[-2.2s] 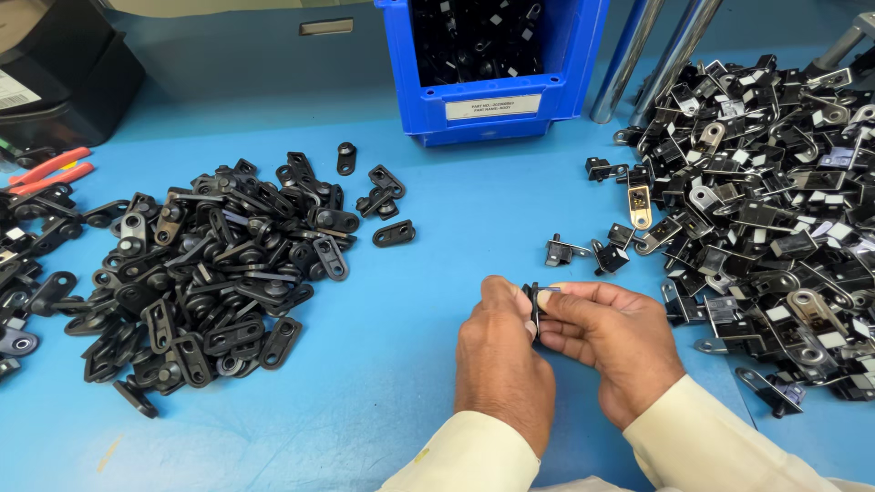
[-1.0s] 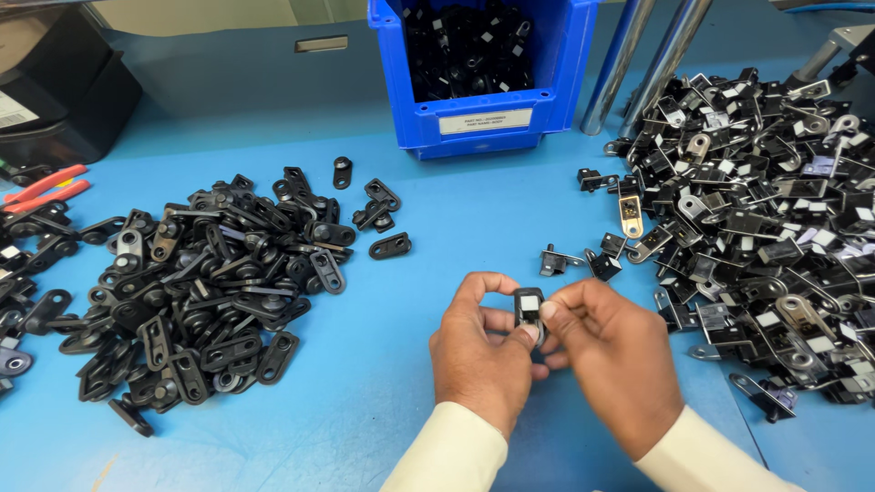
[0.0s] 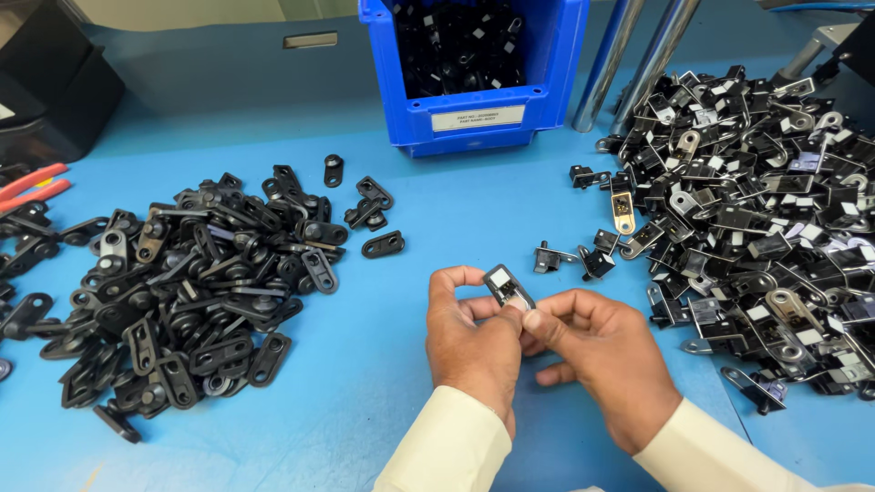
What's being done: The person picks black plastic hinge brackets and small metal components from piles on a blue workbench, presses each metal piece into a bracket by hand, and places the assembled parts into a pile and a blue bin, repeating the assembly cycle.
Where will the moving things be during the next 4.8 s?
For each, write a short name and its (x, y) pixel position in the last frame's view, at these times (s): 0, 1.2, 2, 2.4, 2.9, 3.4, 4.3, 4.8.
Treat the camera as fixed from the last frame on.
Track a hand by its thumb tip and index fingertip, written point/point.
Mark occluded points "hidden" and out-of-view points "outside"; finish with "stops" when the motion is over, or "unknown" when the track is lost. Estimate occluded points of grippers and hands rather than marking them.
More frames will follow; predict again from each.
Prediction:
black bracket with metal insert: (510, 292) (526, 306) (525, 300) (538, 298) (538, 309) (516, 271) hidden hidden
black plastic hinge bracket: (383, 245) (383, 245) (383, 245) (383, 245) (383, 245) (383, 245) (437, 274) (501, 323)
metal component with black switch: (595, 261) (595, 261) (595, 261) (595, 261) (595, 261) hidden hidden (525, 288)
left hand: (518, 299)/(488, 280) (529, 299)/(520, 299) (525, 295)/(505, 292) (526, 293)/(527, 304) (521, 305)/(522, 315) (468, 313)/(471, 318) (448, 284)/(425, 264) (488, 302)/(475, 311)
right hand: (534, 312)/(529, 325) (553, 302)/(545, 312) (541, 311)/(528, 320) (545, 299)/(535, 297) (552, 304)/(543, 304) (535, 239)/(522, 236) (514, 295)/(512, 279) (526, 308)/(526, 278)

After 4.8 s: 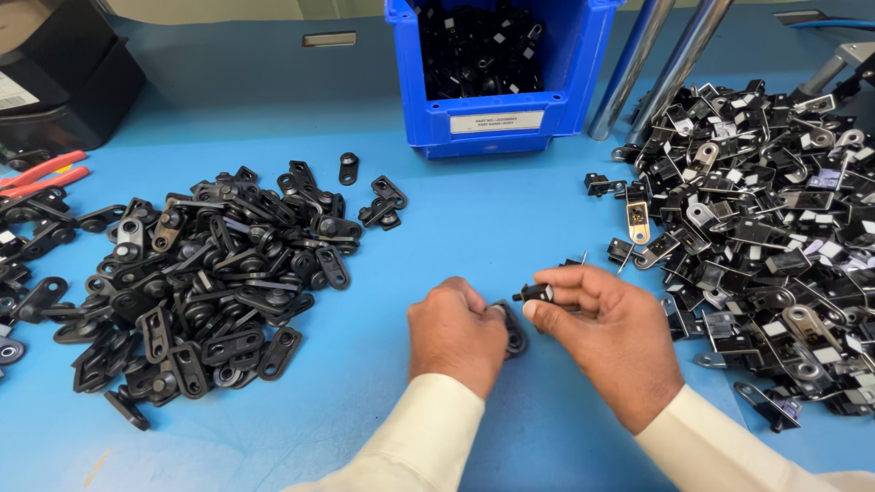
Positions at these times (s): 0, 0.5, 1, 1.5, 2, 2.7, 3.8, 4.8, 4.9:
black plastic hinge bracket: (510, 328) (532, 346) (527, 345) (526, 331) (529, 317) (518, 331) (527, 334) (509, 310) (503, 306)
metal component with black switch: (535, 294) (537, 317) (532, 324) (532, 318) (534, 312) (520, 325) (527, 327) (507, 304) (501, 300)
left hand: (496, 306)/(483, 315) (503, 319)/(505, 332) (499, 311)/(505, 322) (514, 323)/(515, 310) (515, 326)/(506, 303) (512, 341)/(506, 308) (531, 339)/(519, 306) (517, 317)/(498, 289) (516, 313)/(495, 284)
right hand: (535, 315)/(536, 285) (533, 329)/(546, 304) (533, 343)/(528, 309) (533, 318)/(531, 311) (549, 301)/(543, 298) (550, 315)/(546, 320) (548, 322)/(541, 336) (539, 338)/(530, 328) (532, 341)/(529, 319)

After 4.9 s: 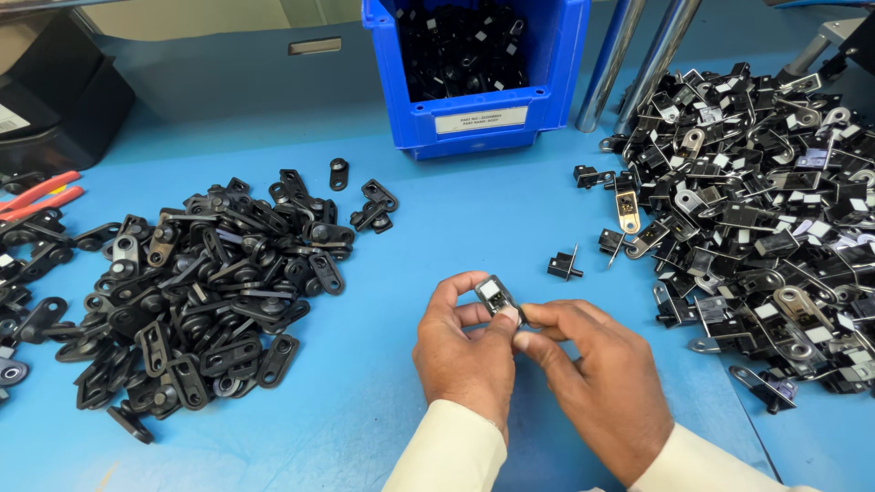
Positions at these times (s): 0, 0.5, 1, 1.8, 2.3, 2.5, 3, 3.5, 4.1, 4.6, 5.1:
black plastic hinge bracket: (498, 302) (511, 305) (522, 313) (520, 304) (534, 302) (530, 297) (542, 298) (548, 308) hidden hidden hidden
metal component with black switch: (496, 297) (508, 302) (525, 314) (526, 305) (539, 302) (536, 296) (542, 297) (550, 306) hidden hidden hidden
black plastic hinge bracket: (366, 215) (366, 215) (366, 215) (366, 215) (366, 215) (366, 215) (366, 215) (366, 215) (402, 232) (431, 247) (490, 299)
metal component with black switch: (563, 267) (563, 267) (563, 267) (563, 267) (563, 267) (563, 267) (563, 267) (563, 267) (563, 267) (568, 305) (572, 320)
left hand: (512, 308)/(490, 281) (524, 311)/(489, 281) (509, 298)/(506, 301) (516, 299)/(501, 296) (526, 301)/(515, 307) (530, 295)/(513, 295) (522, 290)/(520, 305) (532, 304)/(530, 308) (371, 237)/(370, 212) (412, 253)/(417, 246) (463, 293)/(457, 300)
right hand: (530, 335)/(527, 313) (542, 315)/(533, 324) (552, 310)/(542, 323) (539, 304)/(532, 315) (548, 297)/(542, 315) (550, 308)/(543, 311) (560, 286)/(548, 297) (557, 305)/(543, 299) (605, 204)/(589, 189) (577, 315)/(582, 285) (570, 339)/(578, 298)

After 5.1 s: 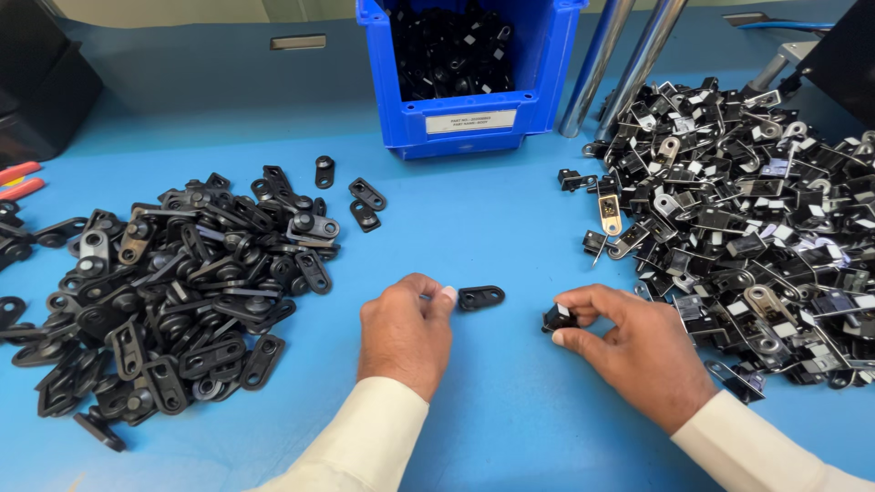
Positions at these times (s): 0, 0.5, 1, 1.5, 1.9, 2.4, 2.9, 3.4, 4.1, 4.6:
black plastic hinge bracket: (479, 298) (504, 312) (501, 306) (508, 309) (510, 306) (508, 304) (509, 295) (513, 300) stops
metal component with black switch: (558, 318) (538, 293) (515, 298) (519, 294) (521, 295) (519, 307) (520, 293) stops
left hand: (449, 293)/(442, 301) (483, 299)/(483, 286) (483, 297)/(482, 296) (486, 292)/(481, 304) (500, 308)/(485, 316) (500, 314)/(485, 303) (498, 303)/(497, 289) (520, 308)/(503, 287) (504, 312)/(492, 304) (490, 301)/(464, 272)
right hand: (552, 339)/(559, 298) (538, 313)/(543, 282) (515, 316)/(521, 284) (518, 311)/(525, 282) (520, 312)/(526, 282) (520, 327)/(511, 295) (515, 308)/(512, 284) (528, 297)/(519, 283) (513, 300)/(509, 284) (514, 301)/(510, 284)

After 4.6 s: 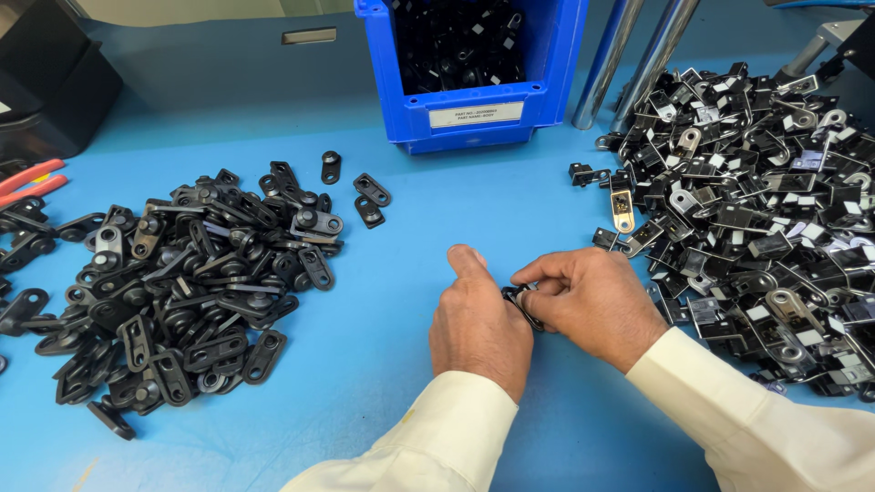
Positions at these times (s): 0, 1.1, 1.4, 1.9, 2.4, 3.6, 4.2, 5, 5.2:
black plastic hinge bracket: (521, 303) (521, 302) (508, 306) (531, 311) (516, 299) (529, 298) (521, 285) (526, 297) (529, 301)
left hand: (498, 299)/(472, 268) (519, 328)/(505, 307) (523, 319)/(496, 307) (537, 330)/(532, 328) (520, 314)/(515, 312) (518, 286)/(519, 287) (505, 269)/(507, 277) (512, 288)/(516, 302) (521, 300)/(515, 301)
right hand: (523, 298)/(520, 281) (529, 288)/(531, 279) (531, 299)/(529, 289) (551, 304)/(550, 322) (539, 325)/(533, 301) (550, 296)/(537, 300) (545, 282)/(531, 282) (547, 294)/(545, 277) (544, 299)/(555, 277)

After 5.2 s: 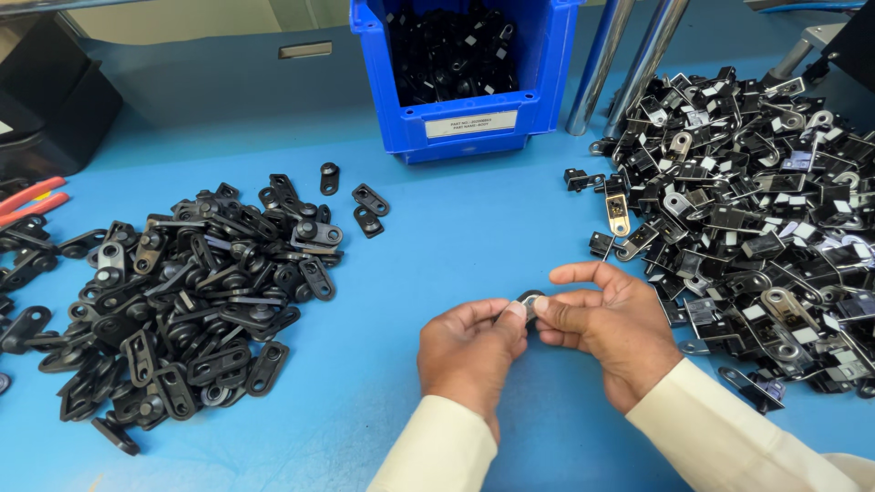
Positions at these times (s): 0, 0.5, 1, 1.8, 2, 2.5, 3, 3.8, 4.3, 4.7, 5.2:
black plastic hinge bracket: (529, 306) (521, 297) (529, 304) (549, 297) (548, 300) (513, 225) hidden hidden hidden hidden hidden
metal component with black switch: (530, 306) (524, 294) (531, 301) (548, 297) (546, 300) (516, 225) hidden hidden hidden hidden hidden
black plastic hinge bracket: (370, 201) (370, 201) (370, 201) (370, 201) (370, 201) (370, 201) (375, 203) (493, 302) (513, 313) (512, 316) hidden
metal component with black switch: (577, 180) (577, 180) (577, 180) (577, 180) (577, 180) (577, 180) (577, 180) (532, 273) (528, 302) stops
left hand: (521, 305)/(514, 307) (521, 293)/(516, 298) (532, 298)/(521, 305) (552, 321)/(514, 275) (542, 322)/(529, 296) (485, 340)/(479, 314) (368, 192)/(353, 175) (478, 298)/(473, 307) (496, 305)/(491, 310) (502, 317)/(493, 332) (510, 323)/(506, 313)
right hand: (543, 303)/(554, 281) (548, 300)/(552, 261) (546, 302)/(539, 316) (572, 290)/(558, 296) (571, 292)/(561, 300) (542, 209)/(531, 211) (628, 161)/(626, 151) (524, 288)/(532, 255) (531, 321)/(536, 290) (528, 322)/(532, 293) (529, 319)/(520, 291)

